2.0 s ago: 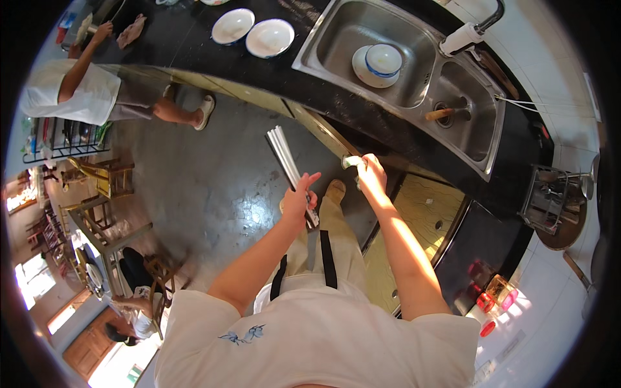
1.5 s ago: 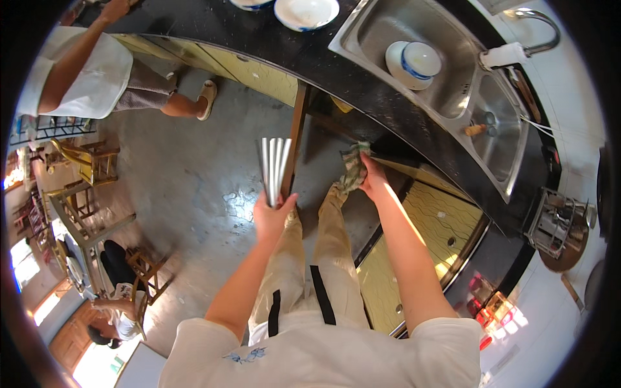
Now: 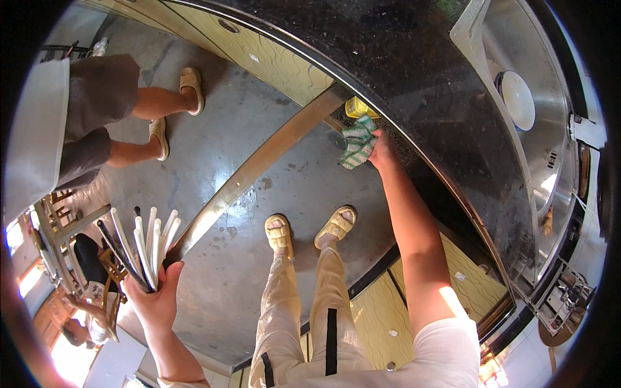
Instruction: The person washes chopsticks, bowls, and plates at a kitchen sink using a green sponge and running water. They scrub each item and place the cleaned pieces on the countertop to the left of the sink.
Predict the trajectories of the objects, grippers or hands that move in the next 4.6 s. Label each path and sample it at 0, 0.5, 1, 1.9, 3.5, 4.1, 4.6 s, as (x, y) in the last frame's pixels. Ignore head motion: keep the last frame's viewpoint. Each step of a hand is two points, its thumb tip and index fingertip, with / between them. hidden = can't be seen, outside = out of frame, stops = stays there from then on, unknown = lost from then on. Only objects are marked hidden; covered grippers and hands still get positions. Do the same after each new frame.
bundle of chopsticks: (144, 252) (139, 262) (143, 253) (178, 331) (283, 294) (429, 250) (578, 128)
green striped sponge cloth: (358, 143) (355, 123) (352, 124) (363, 311) (517, 338) (574, 206) (541, 164)
yellow wood-grain cabinet door: (252, 169) (249, 173) (249, 172) (423, 312) stops
left hand: (174, 264)/(160, 280) (175, 271)/(159, 287) (176, 265)/(165, 275) (197, 363)/(230, 341) (315, 317)/(329, 296) (450, 269)/(441, 263) (583, 157)/(572, 158)
right hand: (378, 127)/(367, 128) (381, 93)/(360, 96) (382, 87)/(361, 92) (387, 280)/(361, 286) (559, 316)/(549, 315) (590, 199)/(587, 187) (566, 155)/(550, 154)

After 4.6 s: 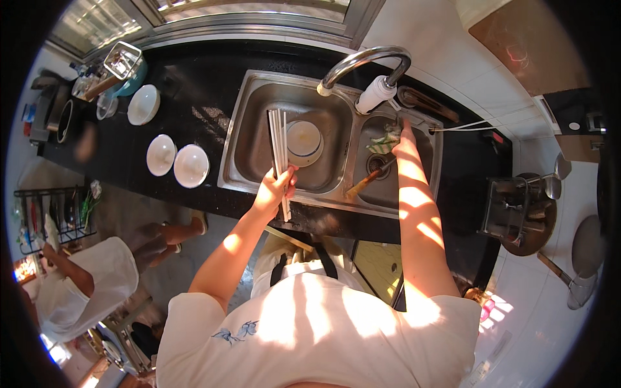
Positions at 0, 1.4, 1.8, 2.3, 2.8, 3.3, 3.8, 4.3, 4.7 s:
bundle of chopsticks: (280, 160) (313, 102) (314, 103) (315, 103) (315, 126) (308, 156) (301, 154) (302, 148) (305, 148)
green striped sponge cloth: (384, 141) (379, 130) (382, 130) (383, 131) (336, 130) (334, 126) (333, 122) (331, 119) (306, 140)
left hand: (291, 168)/(295, 170) (314, 89)/(322, 97) (316, 92)/(319, 101) (315, 91)/(320, 100) (321, 124)/(323, 130) (317, 159)/(316, 164) (309, 156)/(306, 164) (302, 159)/(299, 168) (311, 161)/(307, 167)
right hand: (404, 116)/(395, 125) (393, 111)/(386, 113) (394, 111)/(387, 113) (395, 111)/(389, 115) (345, 116)/(336, 112) (299, 139)/(302, 135) (299, 139)/(303, 135) (334, 105)/(326, 112) (303, 121)/(304, 128)

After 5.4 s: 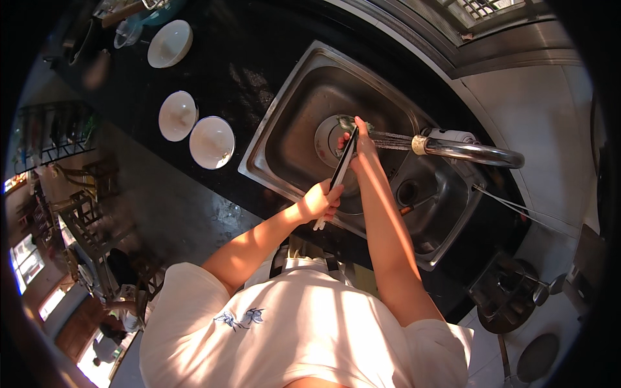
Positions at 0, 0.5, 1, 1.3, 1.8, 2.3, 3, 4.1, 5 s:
bundle of chopsticks: (340, 173) (336, 163) (332, 159) (336, 138) (327, 168) (347, 154) (335, 135) (294, 70) (282, 63)
green striped sponge cloth: (345, 134) (375, 114) (340, 139) (332, 148) (333, 146) (340, 145) (346, 148) (348, 184) (336, 150)
white bowl with blue pattern: (336, 138) (336, 138) (336, 138) (336, 138) (336, 138) (336, 138) (336, 138) (336, 138) (350, 141)
left hand: (346, 184)/(337, 194) (338, 177)/(320, 192) (329, 172)/(320, 172) (316, 168)/(316, 155) (334, 174)/(322, 183) (321, 141)/(329, 137) (332, 94)/(337, 112) (302, 74)/(301, 64) (322, 83)/(318, 64)
right hand: (358, 116)/(350, 127) (388, 114)/(364, 97) (343, 120)/(341, 127) (329, 132)/(329, 138) (338, 130)/(331, 140) (335, 142)/(334, 147) (326, 165)/(345, 163) (340, 184)/(340, 189) (342, 164)/(346, 157)

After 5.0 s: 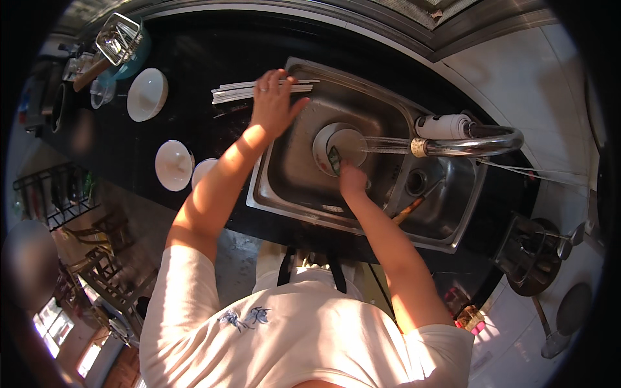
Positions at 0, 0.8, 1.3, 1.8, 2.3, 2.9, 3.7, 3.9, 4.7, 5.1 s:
green striped sponge cloth: (335, 159) (354, 157) (349, 170) (335, 148) (335, 146) (335, 159) (341, 170) (345, 162) (343, 168) (357, 177)
white bowl with blue pattern: (346, 148) (341, 157) (339, 161) (326, 182) (330, 184) (331, 183) (345, 172) (342, 184) (343, 192) (348, 195)
left hand: (305, 100)/(296, 83) (331, 145)/(333, 162) (319, 156)/(312, 141) (315, 157)/(317, 151) (322, 159)/(320, 152) (316, 170)/(317, 158) (324, 173)/(322, 152) (322, 166)/(326, 152) (327, 168)/(330, 158) (331, 177)/(333, 163)
right hand: (344, 172)/(346, 164) (343, 164)/(349, 162) (345, 174)/(352, 164) (323, 170)/(325, 155) (330, 165)/(331, 161) (334, 171)/(335, 162) (340, 159)/(344, 158) (339, 155)/(349, 150) (339, 167)/(350, 158) (349, 174)/(362, 170)

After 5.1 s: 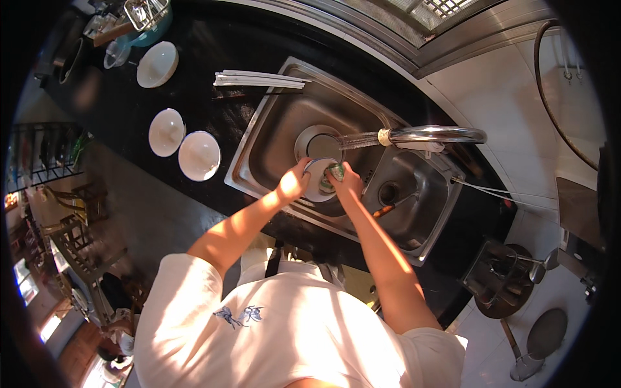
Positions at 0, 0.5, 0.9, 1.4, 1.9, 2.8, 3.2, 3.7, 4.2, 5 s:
green striped sponge cloth: (333, 177) (334, 180) (328, 174) (330, 169) (327, 159) (320, 168) (341, 189) (338, 189) (349, 187) (358, 207)
white bowl with blue pattern: (319, 180) (327, 170) (322, 188) (318, 162) (319, 156) (280, 115) (257, 106) (244, 97) (231, 99) (231, 99)
white bowl with blue pattern: (324, 148) (324, 148) (324, 148) (324, 148) (324, 148) (324, 148) (324, 148) (324, 148) (328, 153) (322, 170)
left hand: (308, 171)/(313, 159) (310, 171)/(312, 157) (312, 175)/(321, 162) (303, 165)/(304, 150) (304, 158)/(308, 139) (264, 117)/(273, 95) (237, 110)/(244, 100) (229, 104)/(223, 96) (278, 131)/(278, 118) (318, 169)/(320, 156)
right hand: (326, 173)/(339, 171) (328, 170)/(338, 175) (321, 172)/(336, 161) (321, 161)/(338, 160) (318, 151)/(338, 148) (319, 168)/(324, 156) (334, 166)/(343, 171) (329, 166)/(340, 175) (345, 168)/(348, 171) (350, 178)/(354, 189)

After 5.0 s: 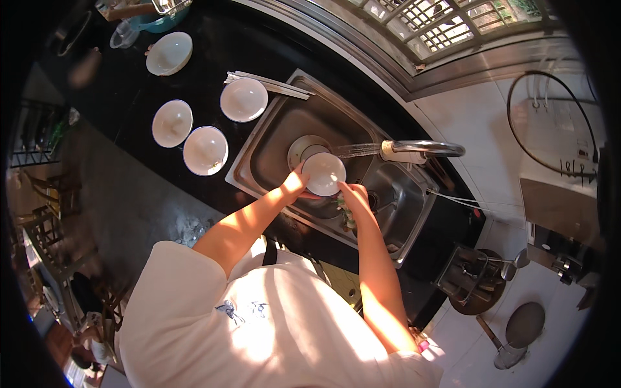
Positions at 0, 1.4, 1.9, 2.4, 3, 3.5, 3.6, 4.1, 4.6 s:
green striped sponge cloth: (346, 210) (304, 173) (303, 174) (304, 177) (307, 163) (320, 160) (316, 160) (319, 163) (319, 164)
white bowl with blue pattern: (323, 174) (300, 153) (306, 159) (303, 163) (285, 189) (266, 162) (269, 169) (276, 149) (303, 155)
left hand: (312, 174)/(313, 163) (316, 156)/(316, 144) (312, 146)/(314, 141) (309, 151)/(311, 141) (303, 166)/(307, 162) (293, 168)/(291, 149) (297, 168)/(299, 155) (294, 162)/(291, 145) (300, 161)/(312, 148)
right hand: (341, 184)/(343, 194) (309, 172)/(311, 168) (311, 174)/(308, 166) (310, 172)/(308, 166) (310, 167)/(307, 150) (311, 164)/(326, 152) (312, 166)/(320, 150) (314, 157)/(331, 155) (317, 165)/(331, 159)

